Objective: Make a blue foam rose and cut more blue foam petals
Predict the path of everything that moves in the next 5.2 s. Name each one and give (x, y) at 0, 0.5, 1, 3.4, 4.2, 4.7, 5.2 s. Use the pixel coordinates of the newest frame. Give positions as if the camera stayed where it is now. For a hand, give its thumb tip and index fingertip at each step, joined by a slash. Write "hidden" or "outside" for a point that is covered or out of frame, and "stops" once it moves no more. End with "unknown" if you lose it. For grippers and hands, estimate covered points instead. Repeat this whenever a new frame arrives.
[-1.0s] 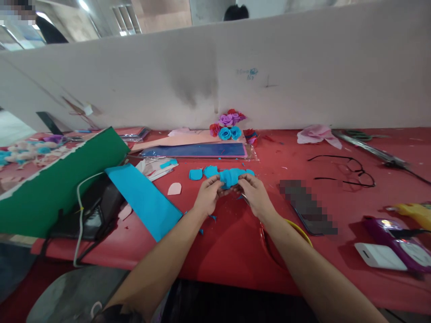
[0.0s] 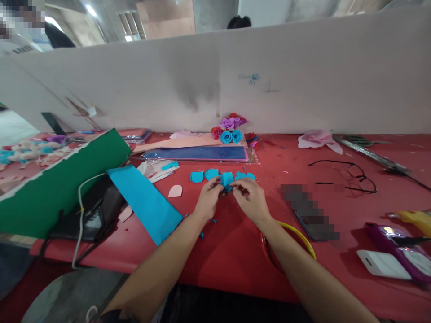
stack of blue foam petals: (227, 180) (226, 182) (229, 180) (216, 178) (221, 182) stops
red and yellow scissors: (281, 240) (281, 240) (281, 240) (244, 225) stops
left hand: (228, 186)/(228, 180) (232, 184)/(225, 173) (231, 183)/(227, 180) (212, 174)/(217, 171) (219, 178)/(216, 177) stops
right hand: (236, 188)/(231, 187) (233, 186)/(231, 183) (237, 183)/(235, 182) (269, 252)/(255, 244) unknown

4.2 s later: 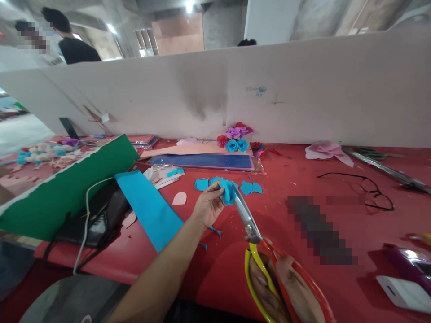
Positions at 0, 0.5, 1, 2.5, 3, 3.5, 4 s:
red and yellow scissors: (254, 240) (255, 239) (255, 241) (256, 242) (248, 248) (245, 244) (248, 241)

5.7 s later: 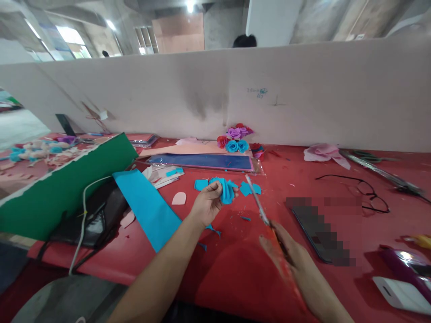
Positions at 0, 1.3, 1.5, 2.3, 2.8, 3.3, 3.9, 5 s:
stack of blue foam petals: (225, 191) (239, 195) stops
left hand: (226, 185)/(226, 189) (238, 194)/(238, 194) (239, 194)/(238, 197) (237, 196)/(237, 200) (238, 198)/(234, 197) (239, 197)/(236, 197) (240, 197)/(236, 198) (238, 197)/(232, 192)

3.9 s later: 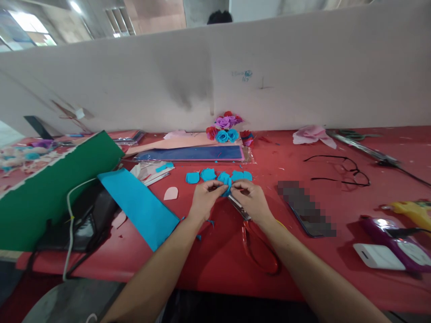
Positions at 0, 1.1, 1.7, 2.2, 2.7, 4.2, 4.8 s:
stack of blue foam petals: (226, 184) (226, 185) (205, 197) (205, 197) (205, 197) (209, 175) (208, 174)
small bunch of blue foam petals: hidden hidden (190, 164) (205, 174) (193, 178) stops
left hand: (229, 186)/(226, 187) (227, 186)/(222, 182) (190, 167)/(182, 159) (207, 176)/(209, 169) (186, 164)/(188, 161) (208, 176)/(210, 177) (198, 197)/(199, 190)
right hand: (233, 188)/(230, 192) (234, 187)/(231, 185) (235, 186)/(234, 190) (229, 195)/(226, 198) (228, 197)/(226, 200) (255, 229)/(259, 215) (254, 228)/(259, 213)

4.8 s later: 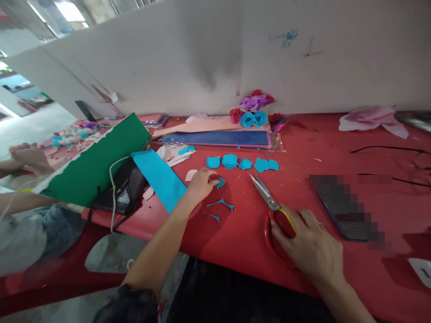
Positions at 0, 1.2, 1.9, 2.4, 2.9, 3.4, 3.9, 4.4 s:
red and yellow scissors: (275, 207) (284, 207) (278, 209) (277, 209) (279, 207) stops
long blue foam sheet: (160, 179) (160, 179) (160, 179) (160, 179) (164, 172) (167, 166) (181, 186) (231, 155)
thin blue foam offcut: (222, 203) (222, 203) (216, 230) hidden hidden hidden hidden hidden
left hand: (217, 181)/(219, 175) (221, 179)/(226, 176) (212, 224)/(217, 228) (141, 218)/(141, 211) unknown
right hand: (276, 219)/(283, 205) (280, 217)/(288, 205) (278, 218)/(287, 206) (279, 220)/(284, 207) (280, 218)/(286, 207) (279, 219)/(285, 205) (216, 209)/(220, 189) (236, 167)/(239, 158)

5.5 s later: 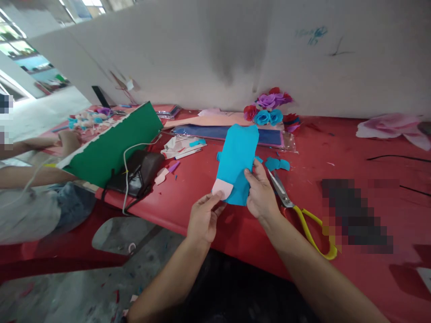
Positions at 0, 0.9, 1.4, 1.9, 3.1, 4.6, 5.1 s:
long blue foam sheet: (238, 163) (237, 167) (217, 183) (218, 182) (215, 182) (218, 186) (219, 185)
pink petal template: (222, 189) (225, 189) (219, 217) (221, 216) (217, 224) (210, 227) (210, 228)
left hand: (222, 192)/(218, 194) (227, 191)/(209, 173) (221, 218)/(215, 195) (222, 219)/(216, 201) (214, 229)/(215, 214) (213, 227)/(205, 204) (200, 232)/(201, 224)
right hand: (246, 167)/(248, 154) (240, 170)/(249, 154) (218, 192)/(222, 169) (224, 219)/(227, 217) (213, 220)/(211, 211) (226, 248)/(222, 231) (228, 249)/(221, 229)

